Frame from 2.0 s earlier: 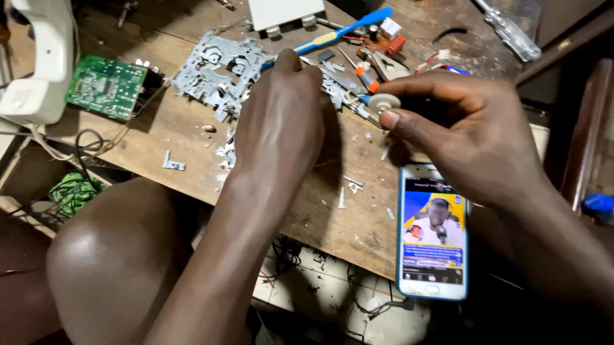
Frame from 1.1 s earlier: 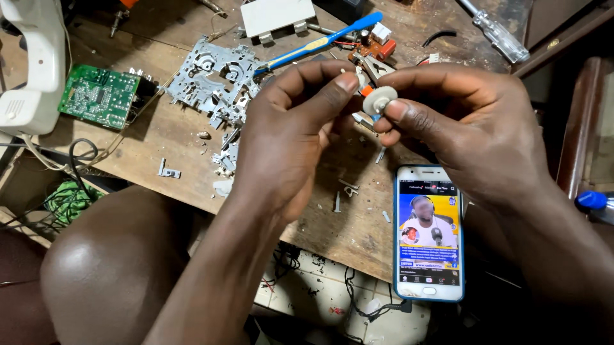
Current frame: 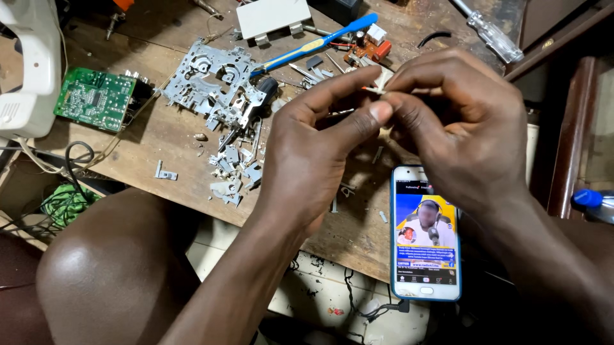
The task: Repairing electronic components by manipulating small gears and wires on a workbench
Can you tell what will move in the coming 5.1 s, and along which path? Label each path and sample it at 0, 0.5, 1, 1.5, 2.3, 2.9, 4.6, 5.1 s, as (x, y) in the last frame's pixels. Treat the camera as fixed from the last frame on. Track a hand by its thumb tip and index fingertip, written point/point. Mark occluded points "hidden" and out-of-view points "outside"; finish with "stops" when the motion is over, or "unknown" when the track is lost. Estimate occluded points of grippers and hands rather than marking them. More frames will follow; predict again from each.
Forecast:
small white gear with shaft: (383, 84) (405, 80) (397, 101) (395, 105) (352, 143) (339, 145) (339, 154) (339, 154)
larger white plastic gear: (371, 90) (365, 95) (363, 89) (362, 92) (238, 22) hidden hidden hidden
left hand: (387, 110)/(378, 71) (379, 100)/(373, 82) (365, 102)/(359, 67) (368, 103)/(365, 74) (244, 33)/(237, 34) (165, 20)/(139, 12) (65, 28)/(20, 11) unknown
right hand: (383, 89)/(391, 92) (414, 77)/(416, 48) (407, 100)/(394, 89) (403, 103)/(390, 89) (352, 142)/(351, 133) (339, 150)/(344, 145) (263, 204)/(240, 189) (284, 170)/(284, 162)

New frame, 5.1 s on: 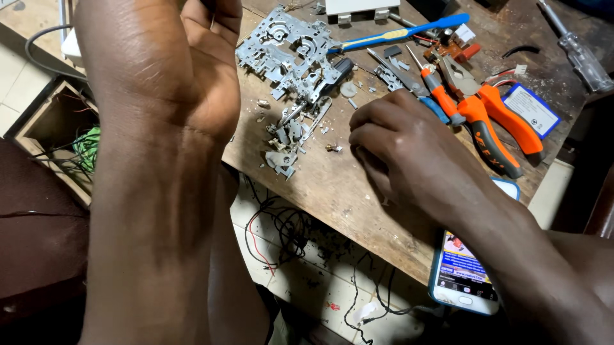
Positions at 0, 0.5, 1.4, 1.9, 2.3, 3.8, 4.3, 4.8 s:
larger white plastic gear: hidden hidden (439, 68) (455, 93) (457, 95) (456, 92) (444, 74) (444, 88)
tiny metal pin: (333, 149) hidden hidden (470, 99) (474, 101) (473, 99) (467, 96) (462, 94)
right hand: (351, 153)/(350, 146) (329, 154)/(340, 156) (483, 82)/(482, 94) (484, 106)/(479, 91) (484, 102)/(482, 93) (479, 99)/(483, 89) (489, 94)/(500, 84) (469, 103)/(473, 85)

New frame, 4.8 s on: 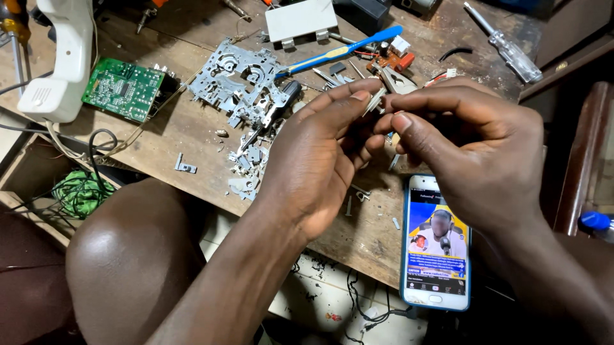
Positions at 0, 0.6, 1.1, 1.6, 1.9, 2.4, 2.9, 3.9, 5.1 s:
small white gear with shaft: (358, 160) (358, 160) (358, 160) (358, 160) (358, 160) (358, 161) (367, 155) (400, 111) (409, 110)
larger white plastic gear: (374, 103) (353, 90) (261, 45) (279, 35) (283, 37) (297, 43) (307, 53) (365, 87) (400, 95)
tiny metal pin: (386, 108) (377, 132) (372, 147) hidden hidden hidden hidden hidden hidden
left hand: (367, 99)/(376, 84) (347, 88)/(349, 79) (259, 50)/(245, 21) (280, 47)/(268, 14) (287, 47)/(273, 17) (302, 56)/(285, 23) (303, 58)/(302, 34) (359, 89)/(368, 69) (390, 110)/(407, 81)
right hand: (394, 116)/(396, 98) (388, 119)/(391, 117) (372, 156)/(371, 144) (374, 162)/(370, 151) (374, 164)/(368, 151) (366, 165)/(363, 152) (379, 157)/(375, 153) (405, 120)/(406, 101) (410, 117)/(417, 102)

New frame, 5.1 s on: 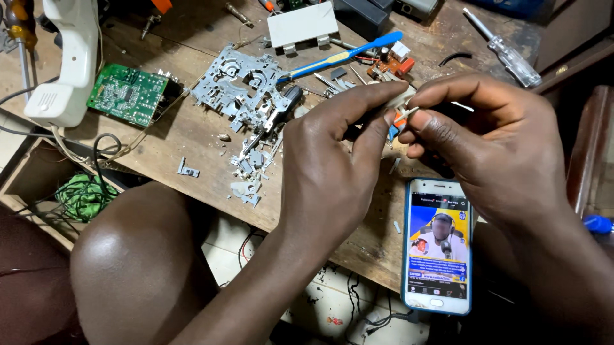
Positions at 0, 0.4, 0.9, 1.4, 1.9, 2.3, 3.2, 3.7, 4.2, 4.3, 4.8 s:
small white gear with shaft: (409, 113) (417, 105) (421, 99) (421, 105) (389, 95) (387, 94) (398, 97) (395, 101) (401, 106) (401, 107) (426, 105)
larger white plastic gear: (399, 99) (407, 98) (408, 100) (410, 105) (381, 94) (379, 94) (389, 100) (386, 102) (392, 106) (394, 107) (381, 96)
left hand: (390, 113)/(407, 85) (392, 117)/(413, 81) (407, 116)/(405, 84) (402, 122)/(408, 91) (386, 110)/(385, 71) (384, 110)/(385, 68) (390, 117)/(393, 73) (389, 119)/(394, 77) (396, 121)/(398, 83) (398, 122)/(402, 85) (381, 110)/(385, 77)
right hand: (410, 120)/(416, 105) (415, 111)/(437, 95) (423, 101)/(424, 91) (424, 105)/(426, 108) (417, 112)/(404, 97) (416, 112)/(402, 101) (409, 114)/(400, 91) (409, 115)/(401, 100) (408, 117)/(410, 105) (410, 116)/(411, 91) (416, 116)/(424, 90)

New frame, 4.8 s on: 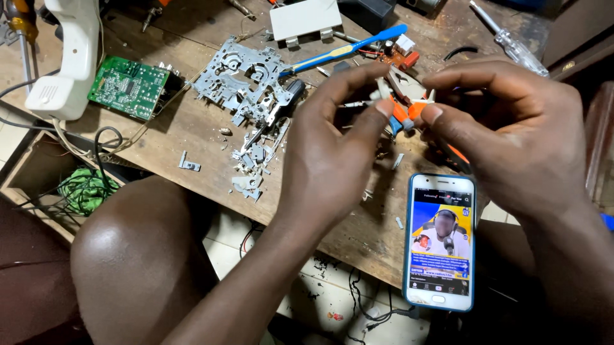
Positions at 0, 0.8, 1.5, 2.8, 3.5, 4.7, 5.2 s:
small white gear with shaft: (429, 100) (462, 85) (484, 75) (491, 58) (511, 84) (521, 90) (509, 71)
larger white plastic gear: (383, 90) (349, 79) (372, 97) (387, 109) (387, 108) (391, 107) (402, 122)
left hand: (384, 105)/(388, 71) (376, 81)/(352, 70) (392, 97)/(387, 82) (407, 111)/(403, 95) (408, 108)/(403, 94) (412, 102)/(410, 96) (425, 129)/(429, 106)
right hand: (419, 111)/(427, 85) (425, 107)/(430, 98) (493, 79)/(489, 68) (499, 49)/(492, 40) (520, 69)/(508, 65) (527, 77)/(527, 70) (517, 72)/(505, 56)

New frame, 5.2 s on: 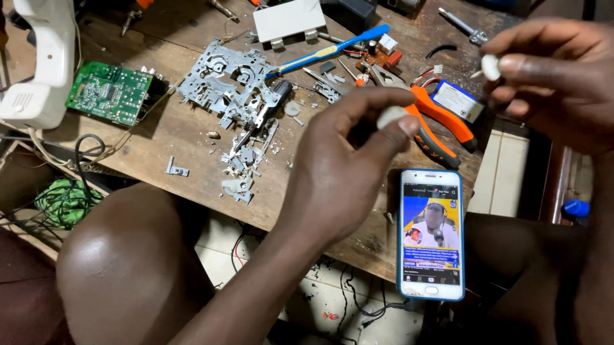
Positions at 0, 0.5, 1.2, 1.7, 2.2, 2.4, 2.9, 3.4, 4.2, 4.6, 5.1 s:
small white gear with shaft: (490, 67) (422, 103) (404, 104) hidden hidden hidden hidden hidden hidden hidden hidden
larger white plastic gear: (392, 119) (419, 142) (357, 106) (315, 81) (306, 81) (306, 82) (314, 74) (324, 73) (328, 74) (354, 90) (375, 94)
tiny metal pin: (363, 146) (363, 146) (363, 146) (363, 146) (363, 146) (363, 146) (363, 146) (363, 146) (363, 146) (380, 99) (380, 102)
left hand: (415, 124)/(418, 102) (435, 145)/(423, 93) (350, 88)/(342, 61) (312, 91)/(326, 47) (311, 105)/(325, 48) (313, 99)/(329, 52) (324, 86)/(322, 43) (329, 86)/(329, 42) (334, 83)/(334, 49) (353, 101)/(360, 60) (373, 105)/(382, 69)
right hand: (498, 68)/(486, 53) (425, 105)/(423, 90) (410, 103)/(405, 85) (385, 105)/(389, 97) (380, 128)/(377, 113) (381, 128)/(376, 121) (362, 150)/(358, 144) (361, 153)/(359, 144) (361, 149)/(362, 145) (390, 106)/(391, 104) (384, 103)/(391, 105)

